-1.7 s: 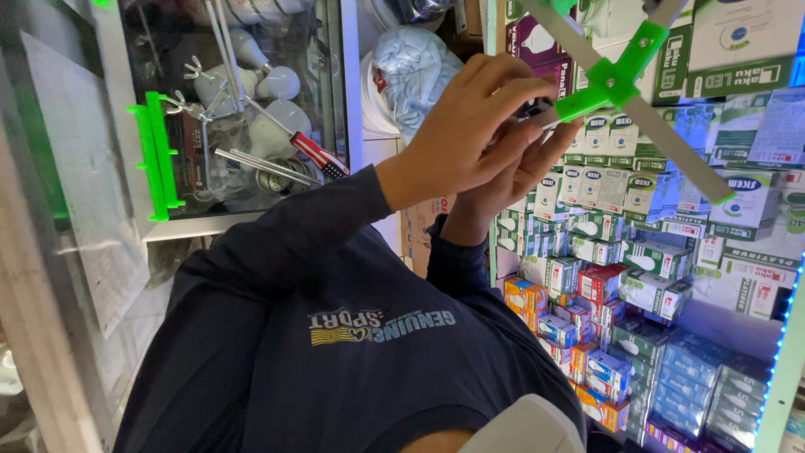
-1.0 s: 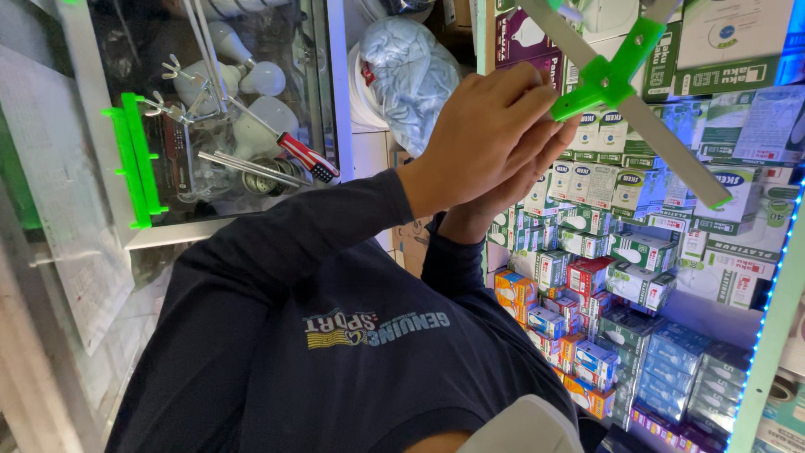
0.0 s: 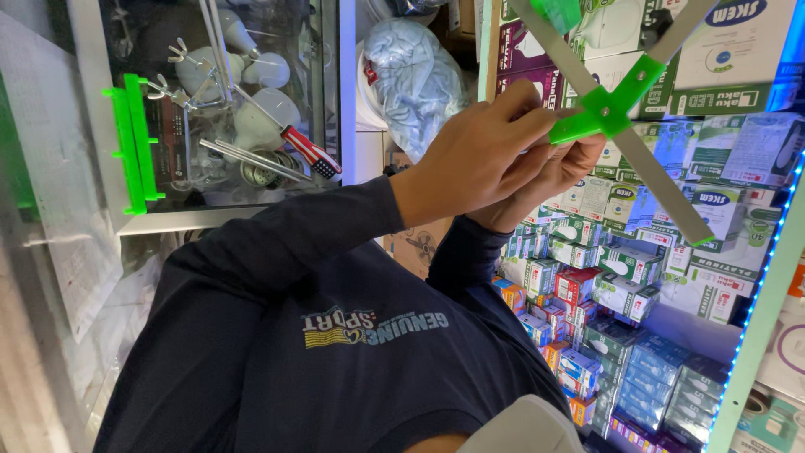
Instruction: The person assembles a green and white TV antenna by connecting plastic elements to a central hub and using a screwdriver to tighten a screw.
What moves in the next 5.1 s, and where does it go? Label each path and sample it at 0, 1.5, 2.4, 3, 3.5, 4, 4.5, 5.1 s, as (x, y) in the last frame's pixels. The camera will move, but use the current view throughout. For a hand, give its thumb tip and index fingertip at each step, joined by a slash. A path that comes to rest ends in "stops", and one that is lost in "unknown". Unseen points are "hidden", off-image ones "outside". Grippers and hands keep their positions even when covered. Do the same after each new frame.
green and white TV antenna: (608, 111) (574, 118) (562, 110) (550, 108) (544, 110) (536, 106) (531, 105) (524, 105)
left hand: (550, 152)/(567, 115) (527, 158)/(532, 124) (513, 151)/(518, 119) (502, 146)/(502, 120) (496, 153)/(498, 123) (487, 147)/(490, 116) (483, 147)/(487, 115) (478, 149)/(477, 119)
right hand: (570, 133)/(564, 131) (544, 143)/(543, 131) (535, 141)/(537, 132) (529, 138)/(533, 127) (531, 136)/(521, 120) (521, 134)/(518, 114) (509, 138)/(511, 117) (505, 136)/(507, 114)

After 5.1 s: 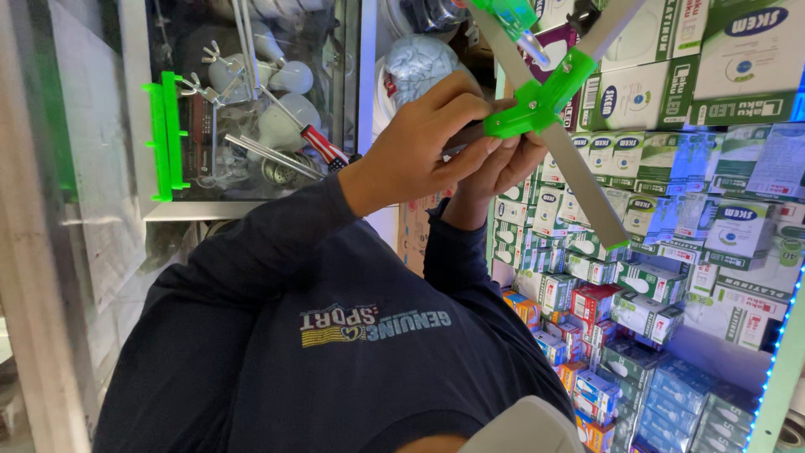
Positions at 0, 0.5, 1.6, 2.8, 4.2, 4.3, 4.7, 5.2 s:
green and white TV antenna: (538, 106) (534, 105) (501, 91) (456, 102) (386, 114) stops
left hand: (491, 146)/(492, 116) (488, 144)/(487, 118) (452, 147)/(439, 114) (213, 166)/(205, 159) (342, 144)/(334, 135) (341, 143)/(334, 136) (338, 144)/(331, 137) (337, 151)/(337, 139)
right hand: (519, 137)/(521, 117) (516, 132)/(519, 112) (465, 137)/(468, 98) (414, 150)/(422, 113) (359, 148)/(355, 123) (359, 148)/(358, 120) (363, 147)/(364, 117) (361, 148)/(367, 118)

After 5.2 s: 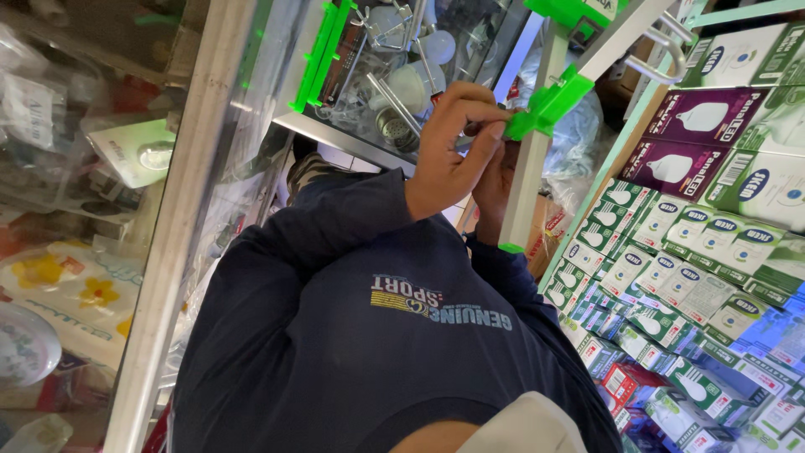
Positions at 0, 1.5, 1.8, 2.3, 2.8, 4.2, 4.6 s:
green and white TV antenna: (547, 107) (534, 99) (545, 94) (541, 93) (540, 90) (529, 61) (540, 61)
left hand: (497, 128)/(504, 117) (493, 123)/(499, 111) (496, 135)/(503, 112) (497, 115)/(499, 110) (498, 118)/(500, 109) (501, 91)/(499, 88) (512, 91)/(514, 86)
right hand: (499, 138)/(516, 114) (493, 130)/(508, 116) (496, 128)/(519, 106) (494, 126)/(517, 101) (496, 124)/(513, 102) (499, 111)/(538, 81) (513, 120)/(560, 97)

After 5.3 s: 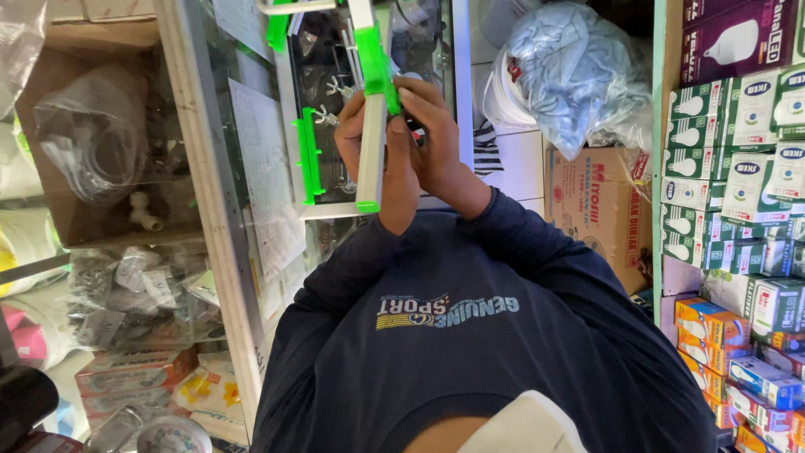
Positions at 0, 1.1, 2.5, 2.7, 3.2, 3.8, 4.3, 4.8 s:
green and white TV antenna: (375, 73) (400, 55) (299, 86) (298, 80) (291, 67) (282, 62) (285, 65) (293, 65)
American flag pattern screwdriver: (384, 125) (384, 125) (384, 125) (401, 140) (453, 123) (419, 129) (421, 126) (434, 107)
left hand: (396, 122)/(372, 108) (390, 103)/(390, 94) (340, 119)/(304, 104) (336, 117)/(305, 101) (331, 111)/(298, 91) (324, 111)/(296, 91) (323, 110)/(299, 91) (330, 111)/(295, 101)
right hand: (389, 123)/(409, 95) (423, 118)/(429, 87) (434, 119)/(439, 95) (416, 164)/(423, 139) (469, 153)/(468, 136) (448, 154)/(452, 125) (450, 155)/(452, 125) (478, 127)/(494, 91)

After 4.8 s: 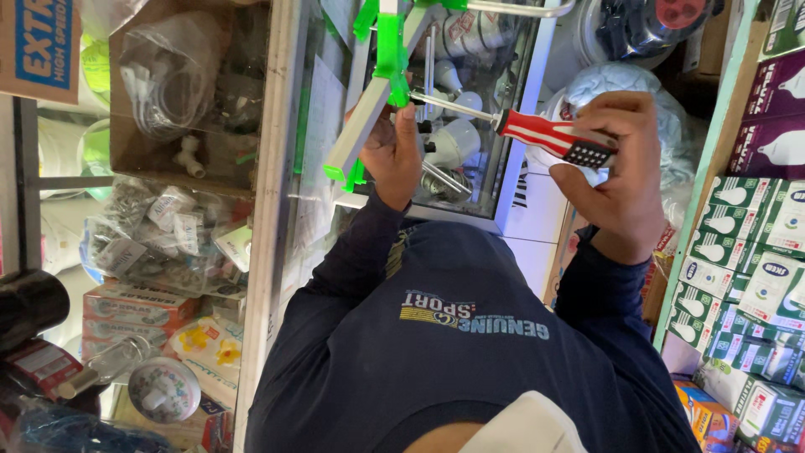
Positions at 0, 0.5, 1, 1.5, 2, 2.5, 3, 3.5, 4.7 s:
green and white TV antenna: (391, 59) (398, 59) (404, 61) (408, 59) (411, 60) (408, 63) (414, 64) (421, 67) (422, 67)
American flag pattern screwdriver: (516, 125) (523, 119) (529, 114) (536, 113) (538, 115) (539, 116) (544, 117) stops
left hand: (411, 109)/(384, 92) (414, 110)/(388, 93) (419, 113)/(390, 95) (424, 111)/(398, 96) (408, 97)/(403, 88) (409, 101)/(403, 95) (415, 102)/(407, 92) stops
right hand: (559, 151)/(584, 121) (563, 143)/(591, 112) (575, 133)/(598, 108) (593, 131)/(613, 111) (593, 135)/(614, 114) (578, 147)/(613, 127) (591, 142)/(626, 108) (602, 142)/(638, 113) (607, 135)/(641, 104)

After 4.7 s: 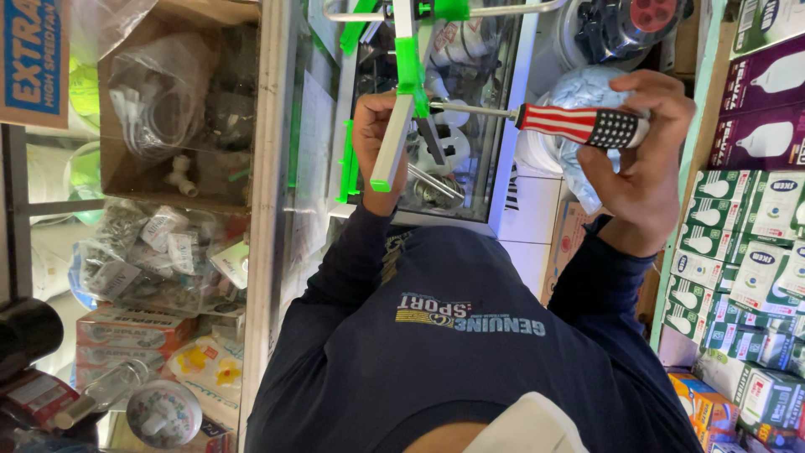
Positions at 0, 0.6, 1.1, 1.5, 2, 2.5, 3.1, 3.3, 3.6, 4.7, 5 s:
right hand: (592, 134)/(623, 102) (589, 135)/(625, 104) (584, 140)/(615, 110) (592, 136)/(617, 108) (592, 145)/(618, 111) (581, 144)/(616, 111) (592, 149)/(617, 112) (594, 142)/(606, 115) (607, 137)/(611, 115) (597, 146)/(619, 115) (601, 137)/(620, 104)

